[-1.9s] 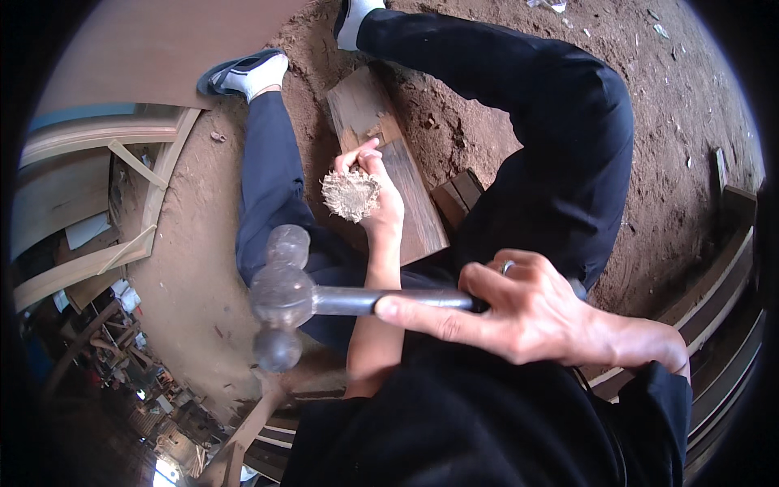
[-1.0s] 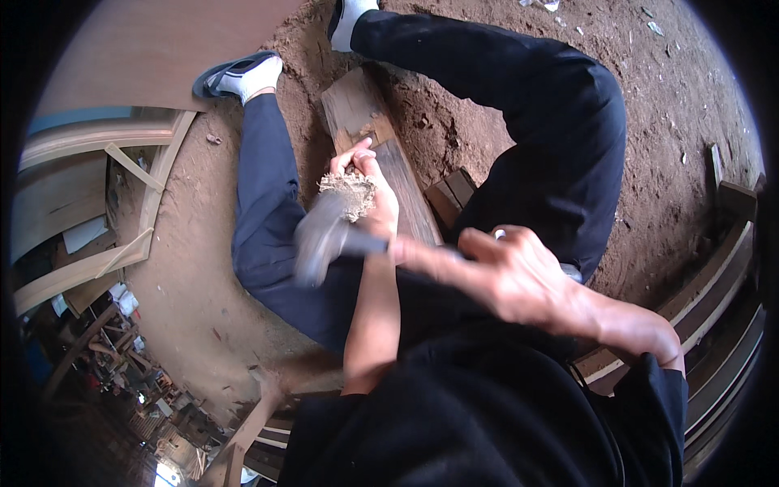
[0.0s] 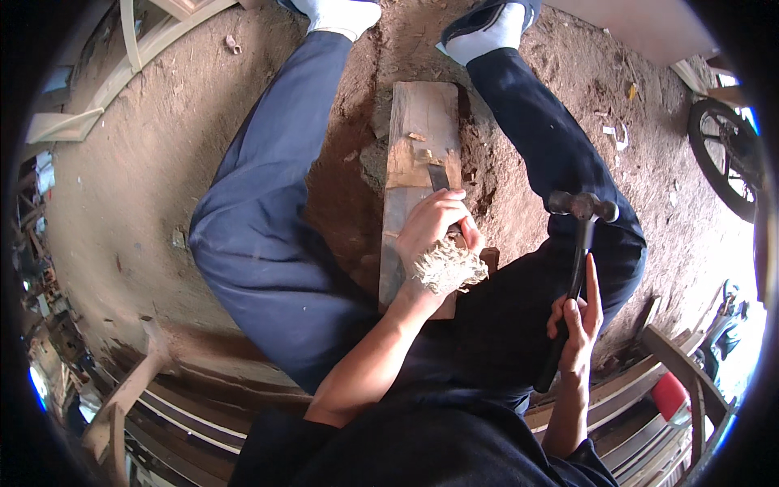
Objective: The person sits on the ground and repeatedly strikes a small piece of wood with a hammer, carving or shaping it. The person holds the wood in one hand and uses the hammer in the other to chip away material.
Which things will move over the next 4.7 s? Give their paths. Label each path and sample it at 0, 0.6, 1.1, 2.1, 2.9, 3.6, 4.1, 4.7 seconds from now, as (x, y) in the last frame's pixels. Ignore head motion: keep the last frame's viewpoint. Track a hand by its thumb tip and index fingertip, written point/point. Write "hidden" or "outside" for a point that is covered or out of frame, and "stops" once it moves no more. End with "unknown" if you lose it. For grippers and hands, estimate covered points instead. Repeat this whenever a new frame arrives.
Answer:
ball-peen hammer: (578, 262) (573, 264) (571, 268) (558, 265) (444, 354) (448, 335) (433, 350) (425, 382)
chisel with frayed wooden handle: (448, 247) (458, 239) (443, 244) (412, 241) (407, 219) (410, 219) (397, 225) (402, 234)
left hand: (474, 227)/(467, 221) (483, 224)/(471, 219) (472, 223)/(470, 209) (439, 212)/(440, 208) (437, 194)/(432, 190) (440, 196)/(439, 192) (429, 197)/(428, 192) (432, 200)/(434, 199)
right hand: (569, 297)/(589, 259) (558, 298)/(586, 257) (557, 298)/(583, 257) (542, 314)/(567, 267) (493, 375)/(480, 365) (492, 367)/(479, 355) (486, 377)/(476, 362) (479, 398)/(467, 396)

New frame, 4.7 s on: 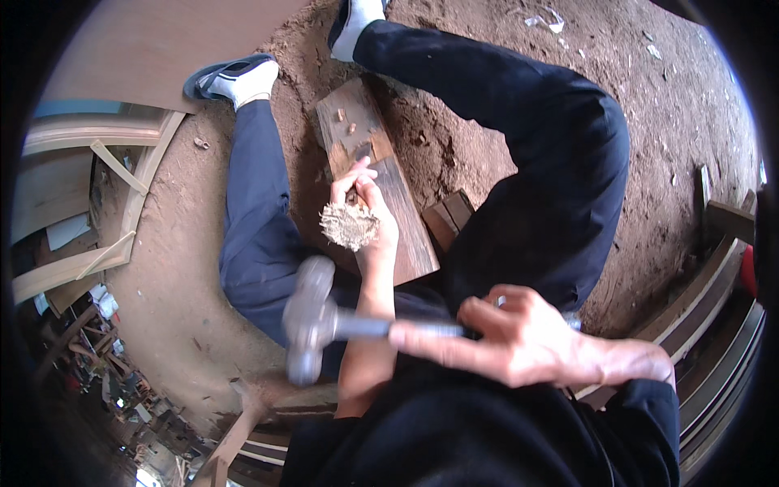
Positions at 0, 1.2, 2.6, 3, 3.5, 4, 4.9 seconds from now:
ball-peen hammer: (368, 329) (383, 316) (374, 300) (380, 318) (378, 279) (363, 320) (362, 325)
chisel with frayed wooden handle: (351, 215) (352, 222) (350, 217) (347, 215) (343, 205) (341, 214) (335, 207)
right hand: (466, 343)/(401, 334) (474, 349)/(413, 321) (474, 345)/(413, 311) (477, 353)/(421, 323) (470, 341)/(412, 299) (467, 342)/(408, 304) (467, 348)/(409, 316)

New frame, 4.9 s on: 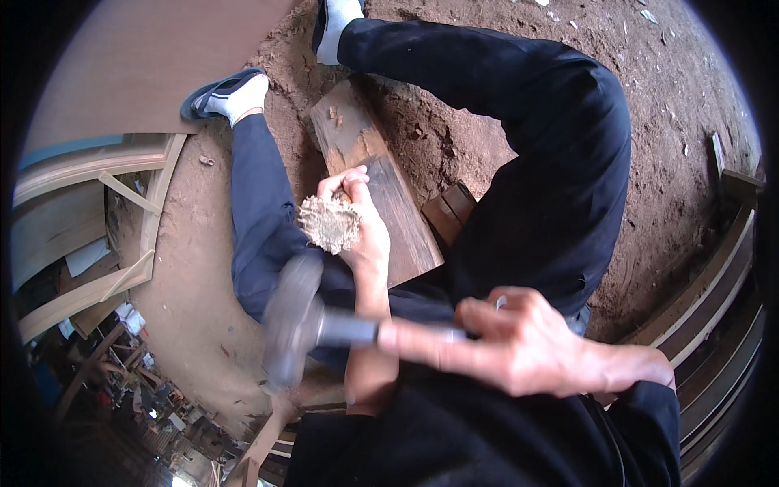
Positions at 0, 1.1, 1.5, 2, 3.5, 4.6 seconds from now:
ball-peen hammer: (355, 331) (364, 320) (376, 261) (357, 307) (426, 160) (424, 156)
chisel with frayed wooden handle: (332, 215) (343, 212) (345, 199) (346, 210) (361, 201) (396, 195)
left hand: (348, 179)/(358, 181) (356, 173)/(362, 173) (359, 171)/(359, 170) (357, 172)/(357, 170) (372, 169)/(370, 166) (406, 167)/(395, 169)
right hand: (465, 348)/(396, 322) (475, 342)/(402, 318) (471, 320)/(403, 281) (465, 331)/(395, 304) (461, 240)/(443, 160) (420, 184)/(415, 150)

